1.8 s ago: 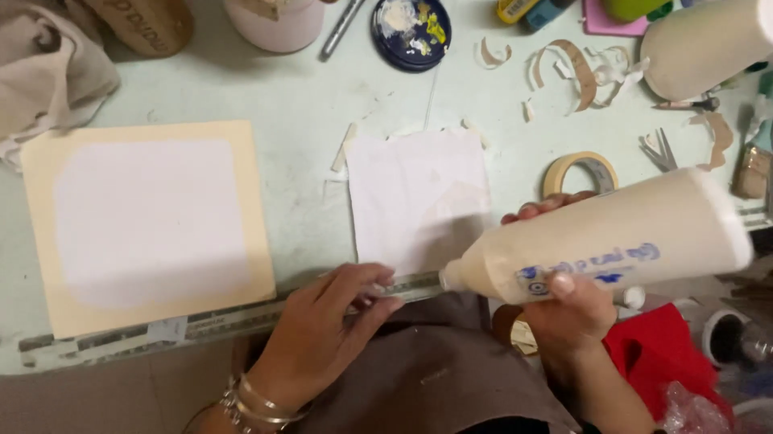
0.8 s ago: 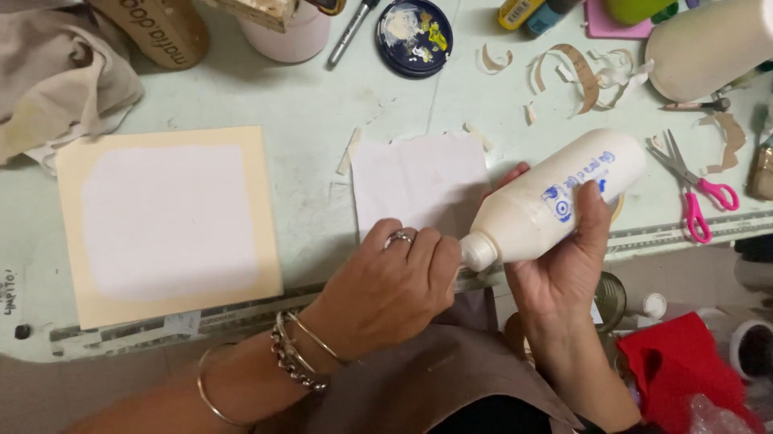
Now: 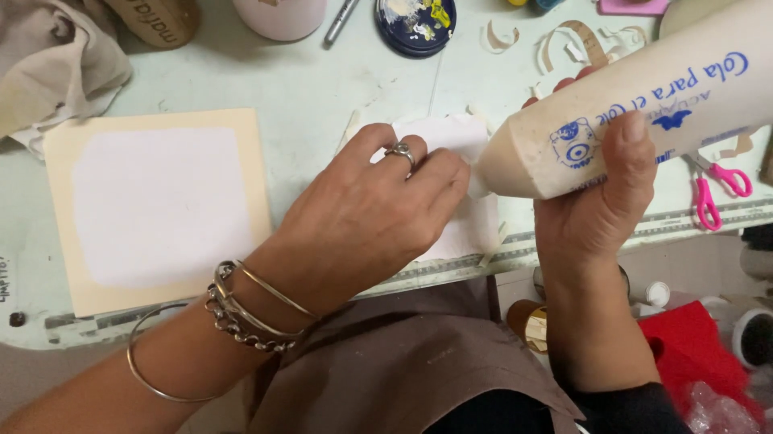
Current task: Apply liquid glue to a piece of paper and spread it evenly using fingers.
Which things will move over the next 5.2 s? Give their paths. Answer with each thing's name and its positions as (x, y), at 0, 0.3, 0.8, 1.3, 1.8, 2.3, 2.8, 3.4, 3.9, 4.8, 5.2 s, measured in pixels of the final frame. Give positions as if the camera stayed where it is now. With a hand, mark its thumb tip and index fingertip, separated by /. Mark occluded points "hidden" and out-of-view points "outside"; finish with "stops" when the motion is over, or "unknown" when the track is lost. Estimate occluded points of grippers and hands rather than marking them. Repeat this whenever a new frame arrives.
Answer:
white glue bottle with blue lettering: (628, 115) (629, 114) (628, 115) (616, 112) (571, 153) (656, 121) (714, 82) (688, 113) stops
left hand: (424, 173)/(436, 176) (422, 168)/(432, 176) (429, 170)/(450, 156) (488, 196)/(490, 151) (536, 230)/(543, 196) (429, 250)/(438, 234) unknown
right hand: (629, 122)/(612, 76) (629, 122)/(618, 76) (642, 118)/(621, 67) (709, 108)/(643, 61) (676, 138)/(604, 111) (713, 143)/(759, 76) (695, 113)/(694, 69) (455, 273)/(462, 184) (432, 262)/(400, 191) (430, 270)/(406, 188) (431, 267)/(420, 184)

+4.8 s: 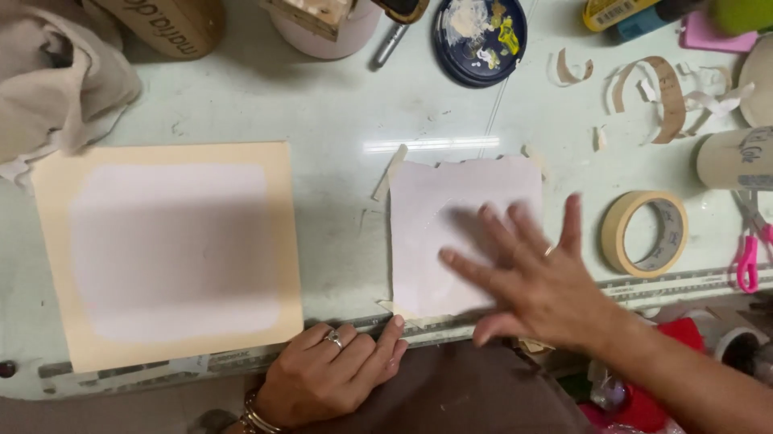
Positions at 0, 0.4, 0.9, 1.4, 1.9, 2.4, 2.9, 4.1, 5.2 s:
left hand: (407, 343)/(400, 320) (410, 339)/(403, 320) (409, 338)/(404, 323) (405, 337)/(404, 318) (404, 337)/(400, 320) (403, 338)/(396, 319) (397, 340)/(387, 326) (396, 360)/(377, 346) (395, 358)/(377, 355)
right hand: (470, 331)/(453, 238) (474, 330)/(470, 236) (479, 309)/(501, 212) (440, 322)/(481, 229) (464, 343)/(498, 253) (510, 364)/(465, 286) (481, 374)/(425, 294) (427, 353)/(424, 261) (491, 317)/(508, 230)

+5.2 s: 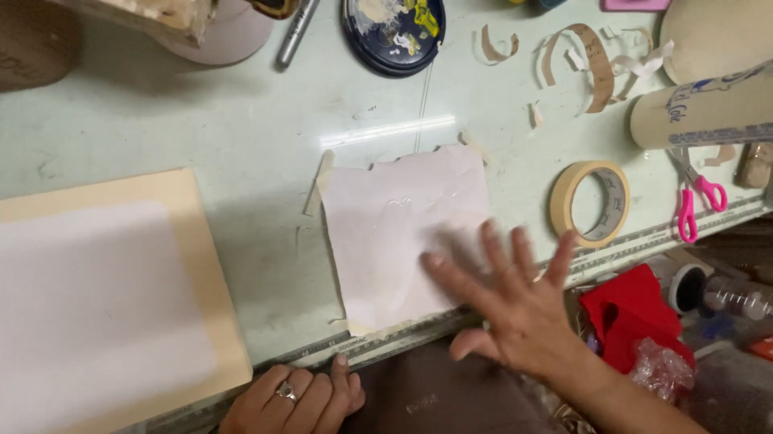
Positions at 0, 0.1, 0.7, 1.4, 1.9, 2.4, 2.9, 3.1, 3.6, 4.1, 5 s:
white glue bottle with blue lettering: (713, 111) (713, 111) (713, 111) (713, 111) (713, 111) (666, 131) (621, 150) (592, 219) (556, 368) (534, 301) (555, 192)
left hand: (358, 378)/(339, 377) (357, 376)/(338, 376) (356, 375)/(338, 375) (356, 372)/(338, 371) (356, 364)/(338, 376) (349, 366)/(329, 381) (381, 399)/(361, 392) (413, 400)/(373, 369) (414, 407)/(406, 369) (314, 369)/(331, 345) (350, 407)/(328, 404)
right hand: (452, 317)/(456, 225) (442, 305)/(458, 217) (441, 263)/(456, 171) (499, 312)/(454, 242) (482, 334)/(437, 253) unknown

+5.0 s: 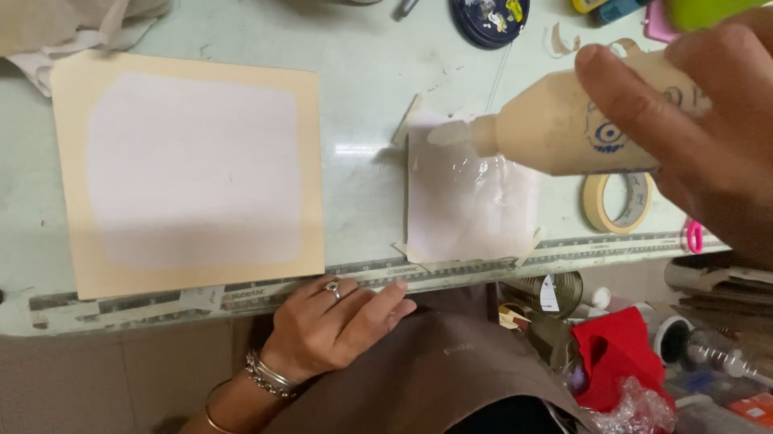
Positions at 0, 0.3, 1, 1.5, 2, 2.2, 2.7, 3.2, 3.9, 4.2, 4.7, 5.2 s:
white glue bottle with blue lettering: (628, 118) (706, 110) (714, 207) (701, 159) (690, 88) (688, 82) (674, 99) stops
left hand: (412, 302)/(402, 285) (409, 296)/(401, 278) (405, 288)/(398, 273) (407, 288)/(401, 272) (408, 295)/(400, 276) (409, 299)/(401, 278) (397, 306)/(390, 282) (404, 299)/(395, 277) (390, 327)/(384, 289) (390, 319)/(382, 280) (386, 310)/(377, 285) (385, 305)/(376, 283)
right hand: (639, 91)/(600, 51) (725, 130)/(718, 32) (730, 159)/(713, 189) (652, 182)/outside (698, 83)/outside (712, 88)/outside (506, 188)/(533, 109) (502, 199)/(494, 127) (513, 212)/(519, 140) (541, 258)/(521, 189) (546, 236)/(532, 170) (546, 245)/(527, 172)

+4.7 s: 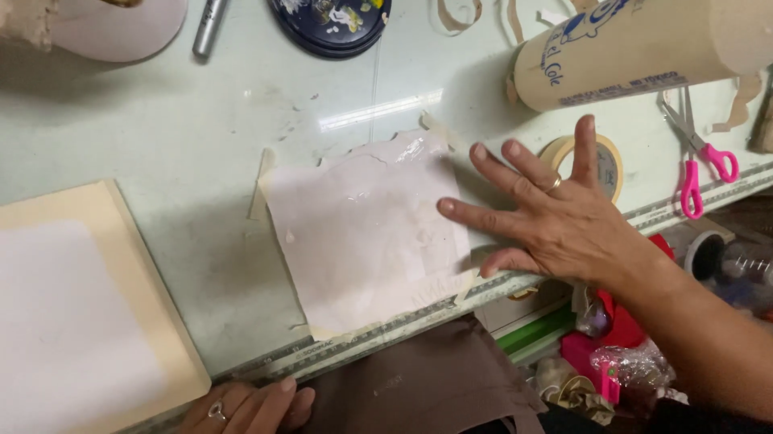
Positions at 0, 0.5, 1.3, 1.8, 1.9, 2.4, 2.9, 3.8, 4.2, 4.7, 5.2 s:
left hand: (313, 390)/(289, 376) (309, 388)/(286, 376) (311, 387)/(290, 374) (314, 387)/(293, 366) (311, 388)/(292, 373) (319, 387)/(293, 367) (320, 390)/(291, 374) (321, 392)/(283, 384) stops
right hand: (477, 275)/(444, 199) (476, 289)/(439, 203) (462, 331)/(464, 230) (412, 286)/(444, 189) (423, 268)/(456, 165) (409, 242)/(422, 135) (388, 230)/(398, 121) (345, 295)/(330, 175) (323, 304)/(275, 201) (350, 342)/(283, 260) (369, 355)/(317, 257)

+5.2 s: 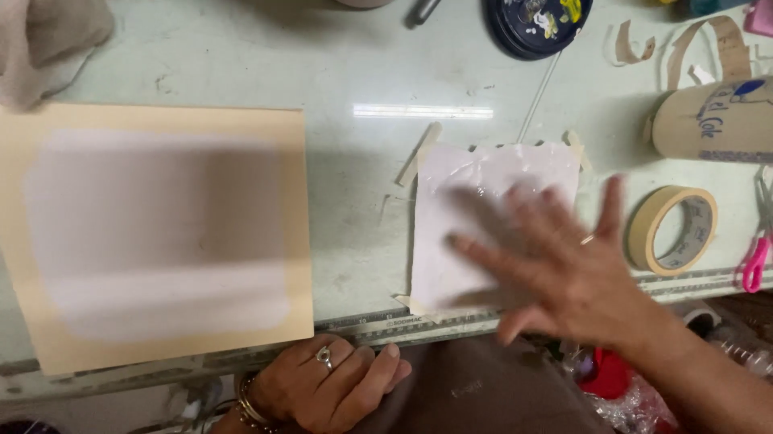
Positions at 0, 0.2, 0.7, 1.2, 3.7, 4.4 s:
right hand: (471, 342)/(454, 238) (463, 364)/(456, 250) (486, 303)/(492, 211) (469, 337)/(491, 257) (564, 350)/(556, 273) (557, 291)/(549, 209)

